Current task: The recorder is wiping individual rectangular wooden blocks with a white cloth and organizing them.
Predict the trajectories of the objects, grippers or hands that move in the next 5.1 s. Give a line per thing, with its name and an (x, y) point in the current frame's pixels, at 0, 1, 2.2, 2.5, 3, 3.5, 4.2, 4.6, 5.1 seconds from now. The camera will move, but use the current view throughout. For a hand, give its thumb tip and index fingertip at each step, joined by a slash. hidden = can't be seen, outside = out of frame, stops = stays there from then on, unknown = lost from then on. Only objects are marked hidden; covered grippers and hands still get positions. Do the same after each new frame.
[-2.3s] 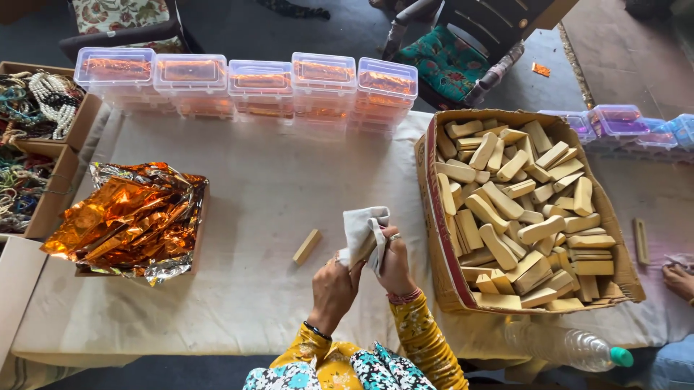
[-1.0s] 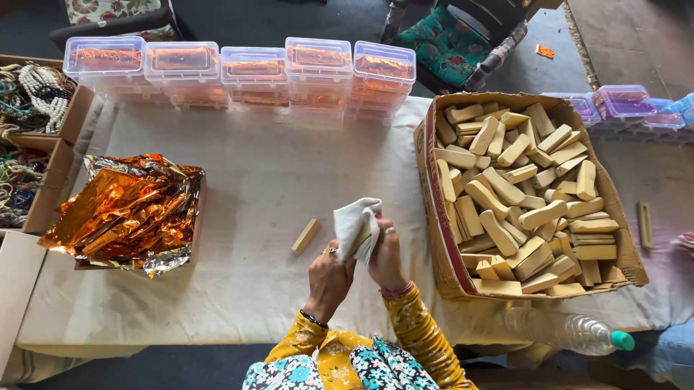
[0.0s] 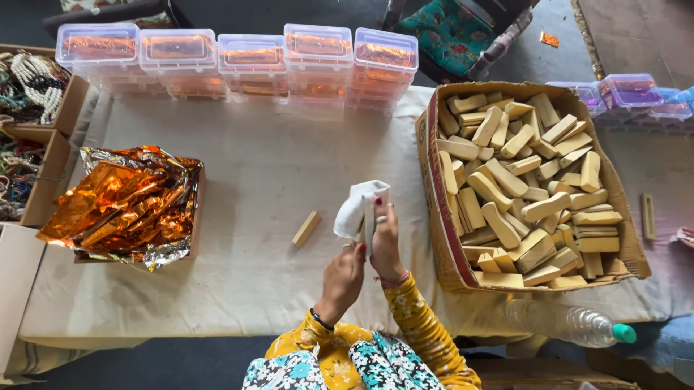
white cloth: (357, 209) (361, 225) (348, 243) (349, 229) (342, 219) (352, 224) (364, 217) (351, 222) (350, 220)
rectangular wooden block: (367, 224) (350, 221) (348, 222) (354, 220) (353, 224) (354, 238) (360, 226) stops
left hand: (363, 247)/(360, 254) (348, 243)/(347, 246) (347, 251)/(352, 260) (354, 249)/(359, 262) (360, 249)/(343, 249) (357, 254)/(356, 264) stops
right hand: (379, 204)/(365, 202) (373, 231)/(359, 223) (365, 229)/(350, 228) (368, 222)/(350, 220) (369, 228)/(359, 214) (371, 218)/(356, 212) (386, 202)/(364, 206) (375, 215)/(362, 207) (374, 214)/(360, 209)

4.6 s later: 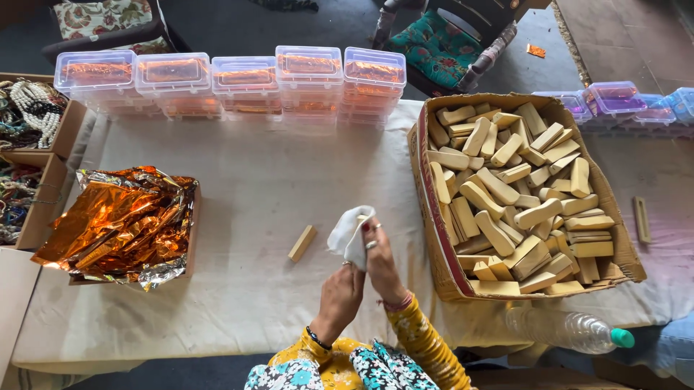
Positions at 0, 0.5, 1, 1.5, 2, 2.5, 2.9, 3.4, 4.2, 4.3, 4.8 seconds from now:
white cloth: (348, 234) (347, 232) (345, 234) (361, 229) (353, 233) (351, 248) (355, 252) (355, 261) (368, 256) stops
rectangular wooden block: (360, 231) (358, 235) (357, 239) (360, 252) (353, 256) (352, 230) (353, 234) (349, 238) (352, 251) (351, 251) (350, 256)
left hand: (358, 267)/(360, 271) (359, 266)/(358, 274) (344, 260)/(366, 278) (334, 254)/(352, 272) (340, 261)/(356, 280) (339, 263)/(352, 278) (337, 230)/(341, 225) (338, 224)/(355, 220) (333, 227)/(357, 220) (332, 226)/(357, 221) (328, 231)/(353, 226)
right hand: (372, 226)/(358, 219) (371, 225)/(357, 220) (373, 224)/(353, 218) (381, 226)/(358, 226) (374, 229)/(352, 233) (366, 231)/(350, 239) (364, 236)/(350, 234) (367, 237)/(343, 253) (368, 245)/(342, 252) stops

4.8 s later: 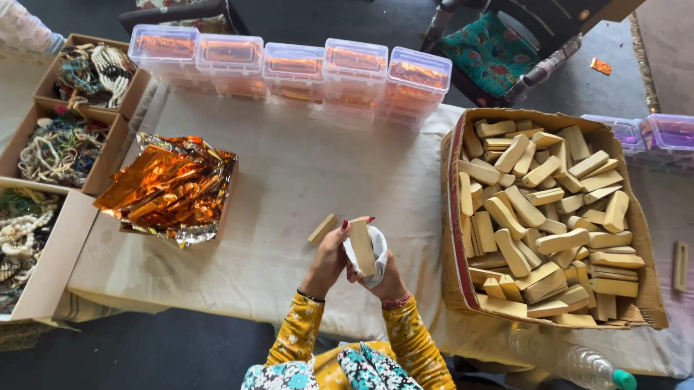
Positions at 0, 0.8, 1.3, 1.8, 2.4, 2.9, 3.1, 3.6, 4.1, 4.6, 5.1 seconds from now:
white cloth: (377, 251) (367, 249) (367, 242) (365, 245) (359, 251) (358, 253) (367, 249) (359, 258) (354, 260) (364, 248) (371, 250)
rectangular wooden block: (361, 247) (365, 226) (360, 243) (366, 223) (366, 223) (361, 251) (359, 262) (361, 231) (358, 223) (365, 229) (366, 241)
left hand: (343, 219)/(369, 219) (353, 210)/(374, 212) (370, 223)/(370, 220) (360, 208)/(378, 208) (356, 209)/(377, 213) (361, 217)/(379, 224) (364, 219)/(381, 226) (358, 211)/(375, 215) (352, 201)/(372, 206) (360, 211)/(375, 217) (361, 221)/(378, 226)
right hand: (381, 242)/(352, 244) (378, 228)/(355, 234) (381, 227)/(360, 231) (382, 223)/(358, 229) (380, 228)/(361, 234) (381, 243)/(369, 240) (388, 238)/(372, 237) (376, 240)/(362, 240) (372, 243)/(356, 241) (380, 234)/(361, 231) (382, 238)/(361, 238)

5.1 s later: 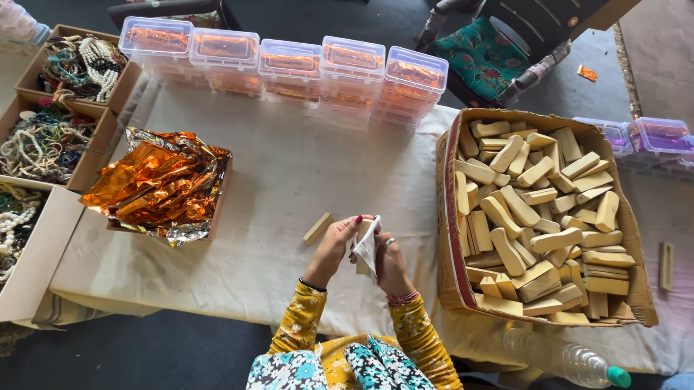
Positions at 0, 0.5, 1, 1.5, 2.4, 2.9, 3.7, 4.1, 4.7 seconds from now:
white cloth: (368, 248) (365, 251) (352, 254) (398, 224) (389, 241) (381, 239) (362, 249) (361, 232) (364, 223)
rectangular wooden block: (363, 238) (360, 225) (354, 231) (378, 241) (369, 216) (376, 222) (360, 220) hidden hidden
left hand: (359, 218)/(375, 223) (351, 208)/(368, 209) (345, 211)/(364, 209) (383, 243)/(374, 234) (358, 211)/(384, 206) (364, 229)/(374, 215) (346, 224)/(358, 214) (353, 235)/(365, 218) (356, 232)/(371, 231)
right hand: (379, 235)/(358, 236) (377, 237)/(355, 240) (366, 236)/(343, 245) (416, 221)/(390, 221) (408, 237)/(401, 210) (395, 225)/(434, 205) (372, 240)/(373, 227) (362, 246)/(359, 234) (361, 232)/(378, 197)

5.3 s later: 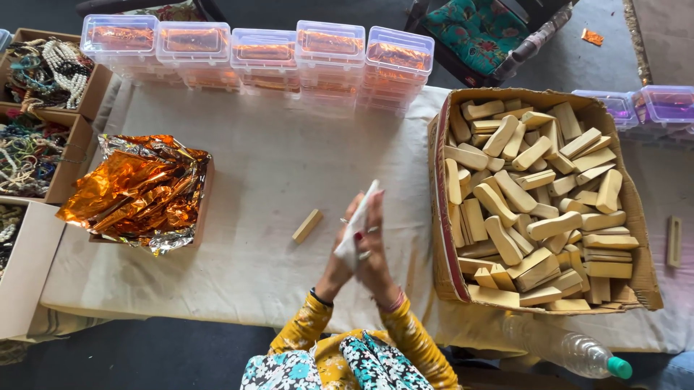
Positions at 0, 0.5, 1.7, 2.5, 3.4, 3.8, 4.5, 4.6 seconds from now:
white cloth: (356, 227) (370, 219) (370, 217) (349, 235) (358, 236) (360, 237) (356, 238) (350, 239)
rectangular wooden block: hidden hidden (372, 207) (358, 203) (357, 208) (356, 210) (352, 207) (351, 204)
left hand: (364, 231)/(359, 198) (372, 233)/(376, 205) (365, 236)/(367, 220) (353, 216)/(346, 187) (353, 233)/(360, 198) (353, 237)/(368, 229) (353, 238)/(355, 216) (342, 226)/(351, 206)
right hand: (360, 237)/(371, 200) (384, 219)/(393, 188) (374, 223)/(391, 191) (356, 239)/(375, 201) (372, 242)/(365, 204) (373, 245)/(370, 204) (362, 246)/(376, 207) (358, 245)/(371, 207)

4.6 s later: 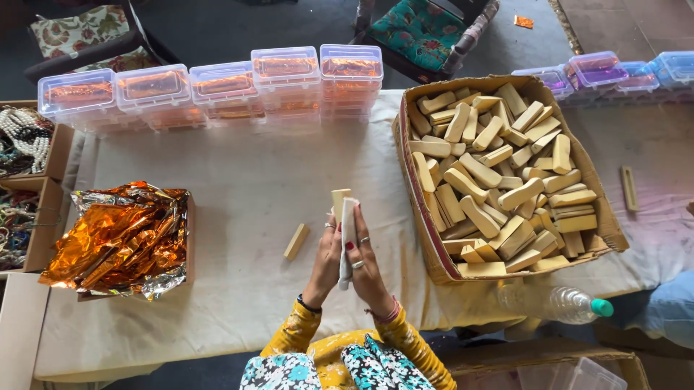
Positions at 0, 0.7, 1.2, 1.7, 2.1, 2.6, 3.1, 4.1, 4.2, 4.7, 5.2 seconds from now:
white cloth: (347, 238) (372, 223) (365, 224) (328, 230) (335, 239) (340, 238) (355, 232) (354, 244) (356, 238) (343, 234) (352, 238)
rectangular wooden block: (340, 208) (367, 225) (359, 221) (342, 223) (335, 235) (332, 253) (354, 252) (346, 233) (344, 232) (333, 228) (350, 261)
left hand: (337, 230)/(341, 210) (370, 243)/(375, 245) (358, 242)/(354, 213) (333, 242)/(336, 214) (331, 253)/(334, 225) (326, 261)/(331, 235) (348, 255)/(356, 234) (342, 249)/(336, 223) (344, 250)/(338, 223) (330, 246)/(328, 221) (340, 263)/(345, 242)
right hand: (355, 242)/(361, 206) (381, 224)/(384, 192) (371, 229)/(380, 198) (346, 243)/(357, 210) (346, 244)/(353, 214) (351, 240)/(343, 233) (368, 230)/(360, 228) (360, 250)/(362, 221) (360, 247)/(364, 216) (346, 239)/(354, 212) (361, 242)/(359, 233)

